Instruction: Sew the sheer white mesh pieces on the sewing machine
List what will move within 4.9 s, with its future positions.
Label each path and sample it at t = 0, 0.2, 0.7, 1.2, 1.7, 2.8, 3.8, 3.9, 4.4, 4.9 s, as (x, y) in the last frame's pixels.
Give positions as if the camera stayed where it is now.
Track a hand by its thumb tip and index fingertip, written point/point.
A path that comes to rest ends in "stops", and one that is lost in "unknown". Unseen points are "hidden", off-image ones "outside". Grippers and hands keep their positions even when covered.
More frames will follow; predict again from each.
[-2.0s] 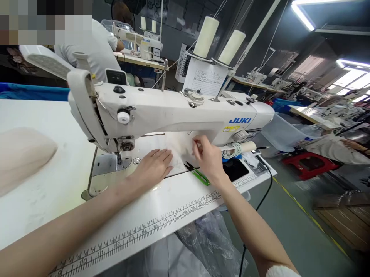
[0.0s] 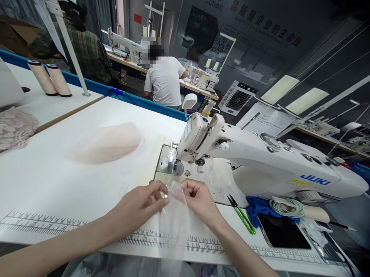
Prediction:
sheer white mesh piece: (174, 215) (170, 218) (167, 220) (177, 207) (176, 195) (174, 192) (176, 197) (176, 199) (174, 190) (176, 192)
left hand: (172, 196)/(165, 199) (181, 228)/(171, 201) (178, 199)/(173, 198) (181, 187)/(175, 181) (178, 181)/(170, 180) (174, 177)/(175, 180) (173, 183)/(181, 181) (173, 184)/(175, 187) (173, 183)/(175, 174) (173, 188)/(178, 181)
right hand: (172, 193)/(181, 199) (168, 200)/(189, 214) (171, 198)/(182, 214) (180, 191)/(181, 198) (180, 182)/(178, 183) (182, 183)/(181, 182) (183, 191)/(182, 199) (184, 191)/(183, 199) (179, 177)/(177, 179) (181, 178)/(171, 172)

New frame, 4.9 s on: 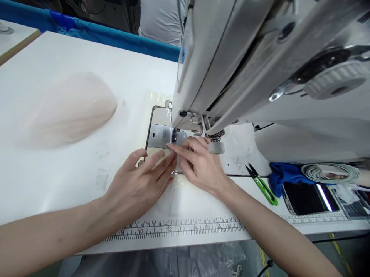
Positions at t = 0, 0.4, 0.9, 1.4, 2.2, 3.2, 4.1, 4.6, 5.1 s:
sheer white mesh piece: (175, 173) (175, 171) (176, 164) (176, 162) (178, 159) (181, 155) (173, 160) (175, 152) (174, 152)
left hand: (170, 172)/(176, 159) (168, 159)/(177, 152) (167, 159)/(177, 147) (168, 157)/(176, 146) (167, 154)/(174, 146) (176, 155)/(159, 169) (161, 170)/(176, 163) (164, 151)/(177, 146) (166, 152)/(177, 150)
right hand: (181, 153)/(167, 146) (189, 161)/(176, 147) (189, 156)/(182, 146) (189, 152)/(182, 142) (193, 152)/(187, 146) (191, 155)/(181, 152) (187, 168)/(180, 174) (186, 153)/(179, 152) (181, 153)/(176, 151)

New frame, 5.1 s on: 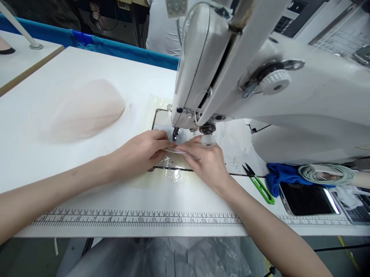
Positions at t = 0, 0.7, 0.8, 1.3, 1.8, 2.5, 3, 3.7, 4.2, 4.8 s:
left hand: (167, 148)/(177, 147) (164, 155)/(175, 150) (165, 153)/(175, 150) (166, 148)/(174, 144) (165, 145)/(174, 143) (166, 142)/(175, 140) (170, 151)/(168, 141) (168, 150)/(176, 145) (171, 159)/(176, 144) (172, 157)/(177, 142)
right hand: (181, 149)/(176, 148) (184, 155)/(178, 156) (184, 154)/(178, 155) (183, 151)/(177, 151) (184, 150)/(176, 149) (185, 148)/(177, 145) (189, 149)/(177, 143) (185, 149)/(180, 147) (182, 150)/(180, 146) (183, 149)/(180, 143)

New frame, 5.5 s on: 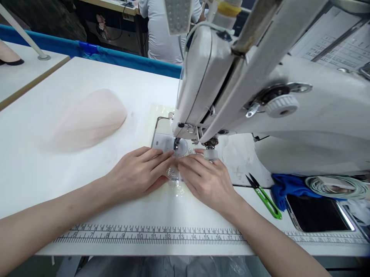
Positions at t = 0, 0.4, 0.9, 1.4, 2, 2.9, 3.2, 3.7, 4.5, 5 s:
sheer white mesh piece: (175, 162) (174, 161) (174, 159) (175, 156) (174, 156) (171, 155) (169, 185) (168, 175) (171, 190) (171, 190)
left hand: (168, 172)/(175, 160) (165, 170)/(174, 163) (167, 167)/(177, 159) (167, 165)/(176, 157) (169, 168)/(174, 151) (172, 170)/(169, 153) (168, 190)/(167, 186) (165, 161)/(164, 162) (175, 176)/(172, 180) (168, 171)/(173, 172)
right hand: (186, 168)/(179, 167) (184, 170)/(178, 171) (185, 166)/(178, 163) (184, 166)/(177, 160) (191, 162)/(178, 155) (195, 161)/(180, 158) (178, 185)/(167, 193) (184, 173)/(175, 158) (177, 174)/(176, 176) (179, 176)/(176, 171)

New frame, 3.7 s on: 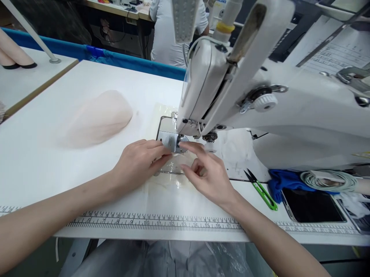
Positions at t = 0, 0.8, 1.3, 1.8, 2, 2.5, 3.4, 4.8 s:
sheer white mesh piece: (172, 168) (175, 181) (175, 180) (174, 181) (174, 181) (175, 181) (178, 168) (180, 160)
left hand: (169, 155)/(168, 156) (179, 167)/(176, 172) (173, 163)/(177, 165) (172, 165)/(176, 162) (173, 166)/(176, 163) (173, 164)/(169, 169) (173, 169)/(180, 161) (178, 163)/(180, 151)
right hand: (187, 166)/(179, 152) (180, 167)/(179, 169) (182, 168)/(180, 163) (183, 170)/(180, 165) (184, 170)/(180, 165) (185, 167)/(180, 170) (189, 155)/(183, 155) (187, 153)/(185, 142)

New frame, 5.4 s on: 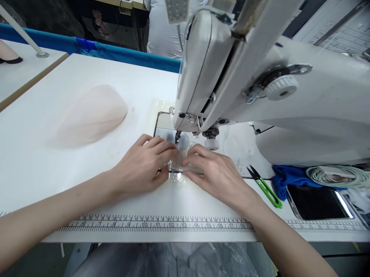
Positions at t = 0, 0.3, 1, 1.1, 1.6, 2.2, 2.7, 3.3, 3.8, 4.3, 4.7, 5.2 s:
sheer white mesh piece: (178, 160) (183, 151) (183, 145) (183, 146) (180, 157) (178, 154) (177, 152) (177, 149) (177, 147) (180, 145) (182, 144) (178, 150)
left hand: (167, 163)/(180, 153) (176, 146)/(177, 150) (177, 141)/(179, 149) (177, 140)/(179, 149) (174, 162)/(180, 156) (173, 164)/(179, 150) (175, 167)/(178, 152) (175, 162)/(176, 150) (175, 160)/(177, 146) (173, 160)/(177, 150) (172, 165)/(175, 150) (175, 156)/(178, 147)
right hand: (186, 168)/(186, 166) (187, 153)/(189, 152) (185, 146)/(186, 147) (185, 146)/(185, 148) (188, 158)/(187, 162) (187, 156)/(183, 158) (186, 156)/(180, 150) (183, 156)/(181, 148) (183, 153)/(181, 145) (183, 150)/(185, 147) (208, 148)/(192, 148) (190, 160)/(177, 159)

